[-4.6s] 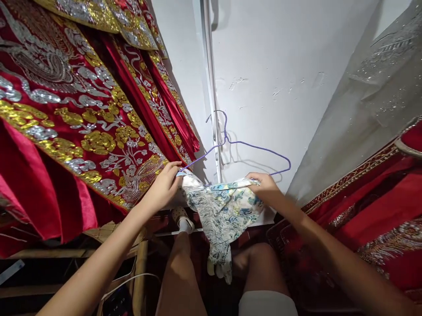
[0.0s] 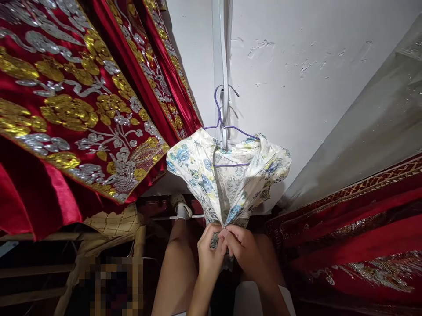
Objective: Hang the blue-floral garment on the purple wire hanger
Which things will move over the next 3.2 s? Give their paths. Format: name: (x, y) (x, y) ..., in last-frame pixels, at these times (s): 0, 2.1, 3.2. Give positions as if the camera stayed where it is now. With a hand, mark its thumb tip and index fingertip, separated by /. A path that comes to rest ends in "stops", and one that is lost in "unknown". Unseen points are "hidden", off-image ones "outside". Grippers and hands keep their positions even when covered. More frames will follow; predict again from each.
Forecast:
blue-floral white garment: (226, 183) (238, 224) (223, 200)
left hand: (224, 233)/(223, 240) (235, 204)/(239, 200) (178, 170)/(175, 177)
right hand: (222, 230)/(219, 243) (233, 208)/(218, 206) (249, 173)/(247, 174)

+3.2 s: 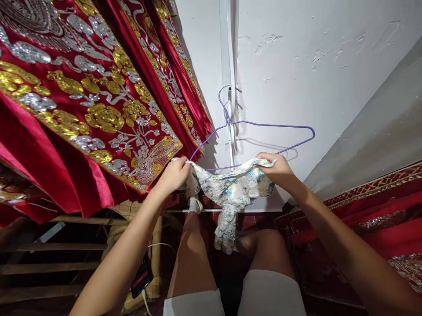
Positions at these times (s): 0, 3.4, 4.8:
blue-floral white garment: (231, 193) (225, 185) (223, 194)
purple wire hanger: (234, 140) (254, 131) (234, 142)
right hand: (256, 168)/(254, 169) (280, 168)/(284, 144) (240, 220)/(242, 230)

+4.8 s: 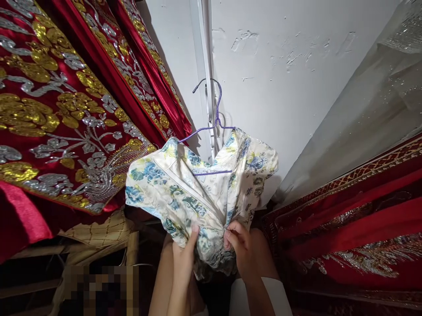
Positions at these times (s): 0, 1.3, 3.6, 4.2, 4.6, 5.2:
blue-floral white garment: (206, 200) (212, 187) (221, 250) (214, 222) (209, 207) (209, 210)
purple wire hanger: (214, 145) (214, 145) (214, 145) (214, 145) (214, 145) (223, 144)
left hand: (196, 226)/(190, 218) (227, 234)/(229, 240) (228, 241)/(234, 247) (184, 230)/(183, 234) (163, 206)/(166, 207) (168, 177)/(169, 178)
right hand: (225, 228)/(228, 239) (232, 231)/(234, 243) (234, 212)/(224, 242) (230, 153)/(237, 165) (231, 157)/(236, 161) (233, 170)/(245, 178)

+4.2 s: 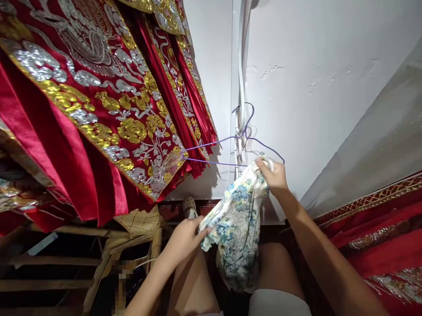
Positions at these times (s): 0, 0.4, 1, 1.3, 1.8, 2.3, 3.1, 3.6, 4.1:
blue-floral white garment: (239, 224) (232, 211) (234, 212) (235, 215) (265, 200) (243, 195) (190, 242) (228, 211) (223, 204)
purple wire hanger: (241, 149) (241, 149) (252, 155) (247, 156) (244, 148) (242, 150) hidden hidden (237, 153)
left hand: (210, 229)/(207, 233) (194, 204)/(194, 206) (204, 179)/(204, 181) (206, 159)/(213, 153) (206, 149)/(201, 155) (196, 162)/(198, 162) unknown
right hand: (256, 163)/(261, 174) (253, 167)/(258, 171) (256, 179)/(267, 187) (258, 191)/(258, 180) (313, 166)/(310, 173) unknown

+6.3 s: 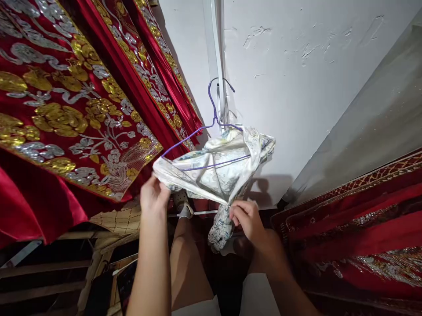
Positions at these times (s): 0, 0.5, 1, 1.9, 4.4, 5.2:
blue-floral white garment: (221, 176) (226, 211) (237, 246) (229, 202) (209, 197) (215, 190)
purple wire hanger: (216, 140) (216, 140) (216, 140) (231, 144) (242, 150) (225, 140)
right hand: (232, 210)/(232, 220) (245, 225)/(247, 238) unknown

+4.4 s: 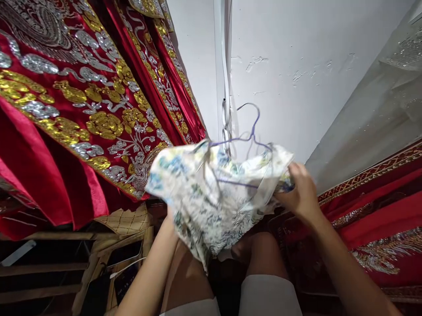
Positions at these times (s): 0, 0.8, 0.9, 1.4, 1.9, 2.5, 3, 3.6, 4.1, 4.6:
blue-floral white garment: (214, 195) (218, 191) (216, 192) (225, 181) (225, 186) (235, 197) (241, 180) (235, 213) (233, 226) (225, 199)
purple wire hanger: (245, 154) (231, 146) stops
left hand: (179, 178)/(205, 177) (210, 222)/(205, 210) (210, 223)/(204, 211) (231, 230)/(233, 224) (239, 235)/(241, 242) (220, 148)/(223, 149) (196, 188)/(198, 192) (203, 192)/(205, 196) (227, 205)/(228, 207) (186, 198)/(184, 203)
right hand: (269, 185)/(273, 165) (231, 218)/(228, 228) (228, 220)/(227, 233) (232, 229)/(232, 240) (244, 148)/(244, 157) (236, 169)/(236, 179) (245, 218)/(245, 233) (245, 223)/(250, 238) (236, 212)/(234, 210) (251, 169)/(248, 168)

